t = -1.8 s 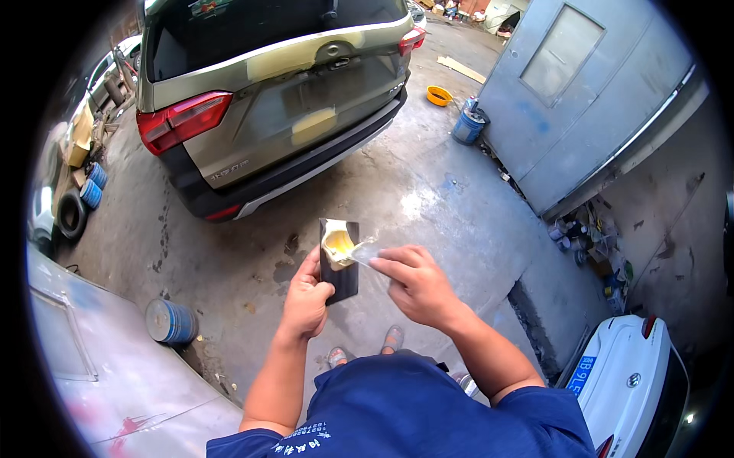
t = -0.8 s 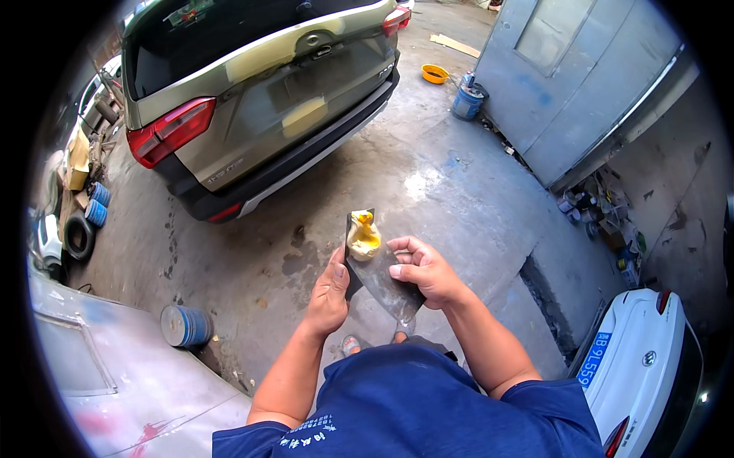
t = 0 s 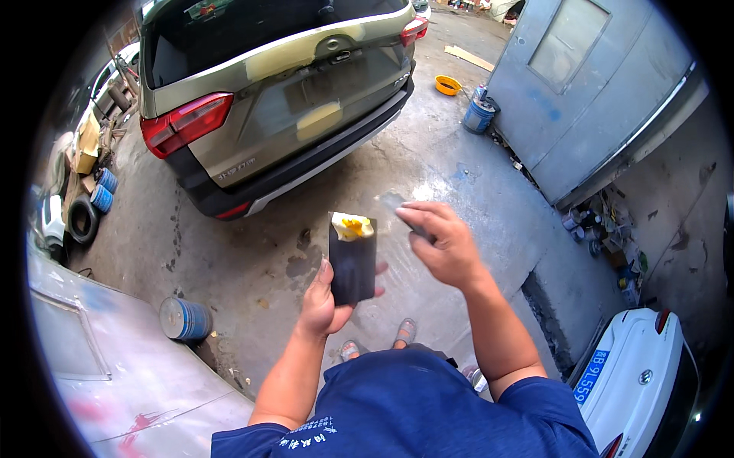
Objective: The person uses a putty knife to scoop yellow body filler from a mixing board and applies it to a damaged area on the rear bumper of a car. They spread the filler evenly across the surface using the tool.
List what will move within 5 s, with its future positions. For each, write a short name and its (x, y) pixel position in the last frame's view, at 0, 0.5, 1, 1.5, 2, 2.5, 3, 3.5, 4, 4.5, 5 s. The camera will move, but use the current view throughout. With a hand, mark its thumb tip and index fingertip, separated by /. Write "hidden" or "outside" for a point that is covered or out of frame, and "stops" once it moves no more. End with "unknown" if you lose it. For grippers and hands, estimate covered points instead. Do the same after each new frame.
black rectangular mixing board: (352, 260) (345, 258) (342, 250) (359, 270) (347, 255) (350, 283) (345, 248) (352, 286) (337, 258) (350, 260) (360, 259)
flat metal putty spreader: (406, 216) (376, 241) (421, 258) (425, 237) (360, 241) (370, 251) (399, 292) (392, 270) (419, 279) (419, 261) (391, 270)
left hand: (324, 257)/(357, 240) (317, 253)/(345, 236) (309, 252)/(345, 227) (331, 263)/(364, 253) (324, 255)/(347, 234) (311, 265)/(358, 255) (314, 256)/(349, 225) (316, 276)/(361, 263) (321, 269)/(323, 233) (331, 272)/(337, 236) (348, 274)/(363, 245)
right hand: (412, 242)/(394, 221) (412, 266)/(387, 250) (434, 259)/(426, 231) (437, 250)/(429, 214) (386, 270)/(366, 250) (410, 271)/(382, 262) (410, 288)/(403, 262) (411, 290)/(391, 278) (429, 282)/(420, 252) (428, 256)/(421, 234) (397, 260)/(389, 239)

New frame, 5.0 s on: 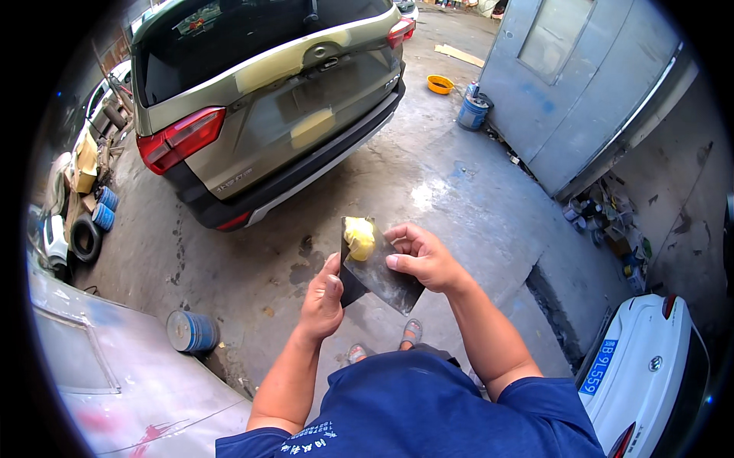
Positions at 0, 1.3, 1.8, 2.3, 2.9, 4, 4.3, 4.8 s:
black rectangular mixing board: (353, 261) (332, 261) (336, 258) (368, 266) (327, 254) (329, 247) (349, 259) (330, 259)
flat metal putty spreader: (385, 270) (364, 241) (422, 250) (406, 252) (341, 247) (369, 289) (397, 248) (381, 213)
left hand: (341, 276)/(356, 248) (303, 259)/(334, 241) (302, 259)/(341, 235) (351, 280)/(368, 262) (306, 258)/(327, 232) (310, 268)/(331, 234) (330, 276)/(348, 254) (299, 260)/(333, 238)
right hand: (390, 260)/(381, 241) (406, 266)/(374, 253) (438, 258)/(429, 227) (424, 244)/(412, 209) (369, 272)/(344, 258) (370, 282)/(365, 260) (412, 237)/(400, 201) (396, 234)/(376, 213)

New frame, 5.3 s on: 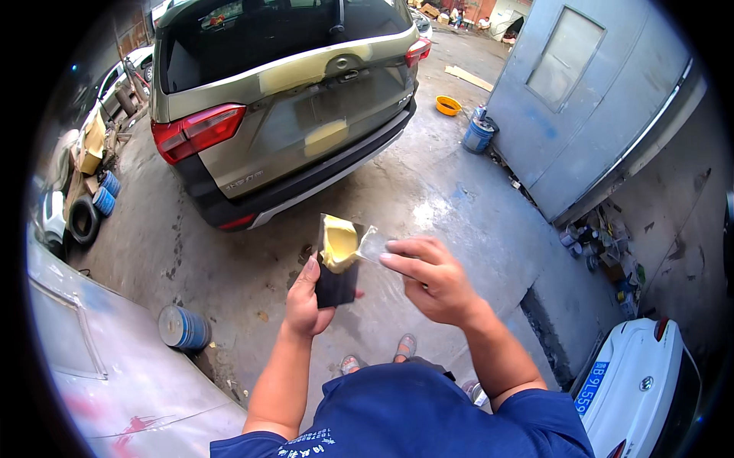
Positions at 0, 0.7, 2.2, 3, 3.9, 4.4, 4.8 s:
black rectangular mixing board: (339, 262) (369, 257) (356, 265) (362, 209) (294, 174) (293, 142) (314, 142)
flat metal putty spreader: (374, 246) (389, 289) (376, 221) (387, 177) (299, 144) (333, 169) (348, 128)
left hand: (310, 258)/(337, 240) (354, 276)/(366, 249) (317, 248)/(366, 241) (334, 202)/(367, 194) (271, 166)/(299, 158) (276, 144)/(297, 133) (300, 138)/(318, 135)
right hand: (412, 273)/(386, 257) (394, 282)/(387, 259) (408, 236)/(389, 221) (408, 194)/(391, 177) (328, 152)/(303, 141) (339, 163)/(336, 153) (356, 126)/(347, 117)

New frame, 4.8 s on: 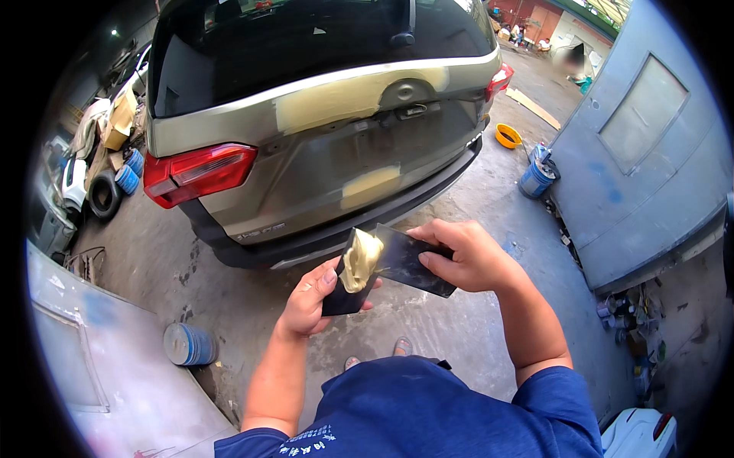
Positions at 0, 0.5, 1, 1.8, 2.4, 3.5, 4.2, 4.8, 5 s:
black rectangular mixing board: (352, 275) (367, 252) (359, 292) (345, 274) (358, 280) (340, 289) (364, 268) (349, 297) (324, 271)
flat metal putty spreader: (413, 260) (400, 271) (384, 257) (421, 275) (406, 257) (352, 264) (396, 287) (382, 255) (424, 258)
left hand: (328, 271)/(361, 252) (364, 278)/(368, 246) (317, 280)/(365, 268) (309, 274)/(338, 250) (345, 288)/(362, 269) (300, 276)/(347, 262) (355, 288)/(364, 249) (309, 286)/(356, 277) (305, 281)/(322, 245)
right hand: (427, 259)/(413, 238) (402, 257)/(394, 235) (412, 277)/(389, 266) (429, 275)/(421, 251) (427, 255)/(412, 221) (399, 279)/(363, 271) (396, 276)/(388, 251) (409, 265)/(383, 262) (436, 260)/(434, 230)

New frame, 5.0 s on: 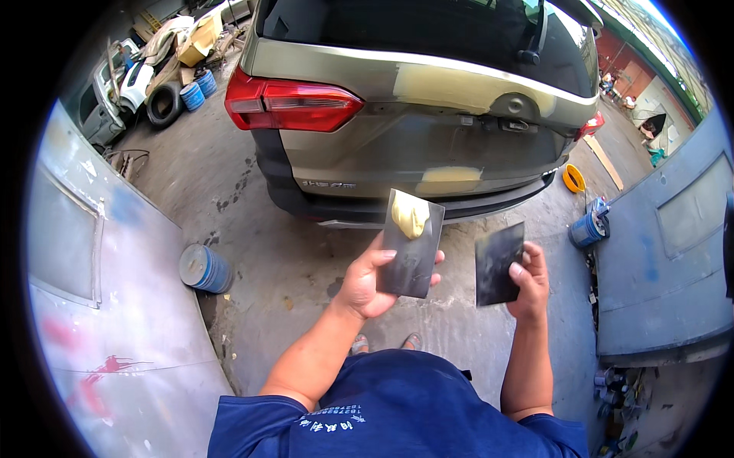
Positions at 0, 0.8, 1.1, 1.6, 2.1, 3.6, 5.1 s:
black rectangular mixing board: (411, 244) (424, 245) (430, 261) (412, 265) (392, 242) (410, 284) (403, 276)
flat metal putty spreader: (500, 264) (441, 293) (477, 263) (467, 236) (417, 254) (447, 251) (452, 268)
left hand: (391, 247)/(414, 218) (408, 270)/(425, 240) (414, 278)/(428, 257) (380, 253)/(420, 251) (370, 241)/(395, 222) (377, 260)/(424, 266) (376, 249)/(421, 259)
right hand: (510, 269)/(516, 242) (448, 284)/(447, 263) (493, 259)/(490, 227) (476, 260)/(465, 236) (437, 286)/(421, 264) (467, 272)/(455, 255) (469, 295)/(464, 273)

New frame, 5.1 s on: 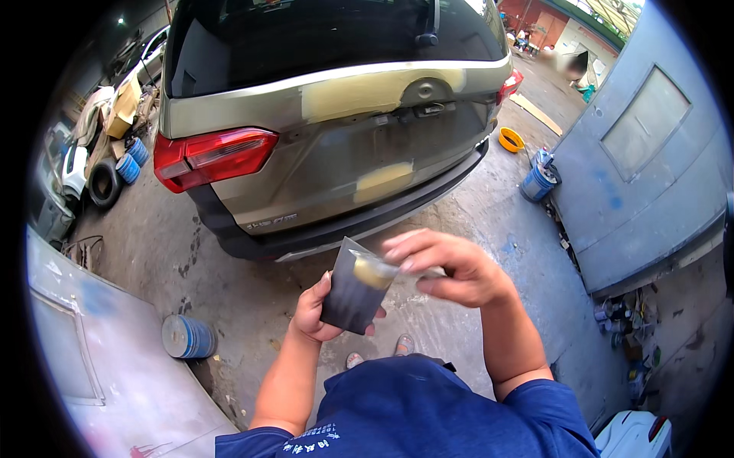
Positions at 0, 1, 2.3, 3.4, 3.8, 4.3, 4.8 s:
black rectangular mixing board: (357, 287) (345, 280) (398, 219) (345, 241) (343, 259) (341, 268) (340, 269)
flat metal putty spreader: (392, 268) (364, 259) (424, 189) (404, 204) (386, 190) (377, 183) (375, 187)
left hand: (323, 271)/(369, 267) (312, 262)/(358, 256) (365, 212)/(402, 207) (325, 234)/(348, 234) (325, 255)/(344, 252) (325, 263)/(343, 261) (325, 264)/(342, 262)
right hand: (420, 287)/(403, 269) (407, 282)/(375, 268) (436, 209)/(424, 190) (404, 218)/(405, 203) (385, 205)/(382, 186) (375, 200)/(373, 181) (374, 204)/(371, 185)

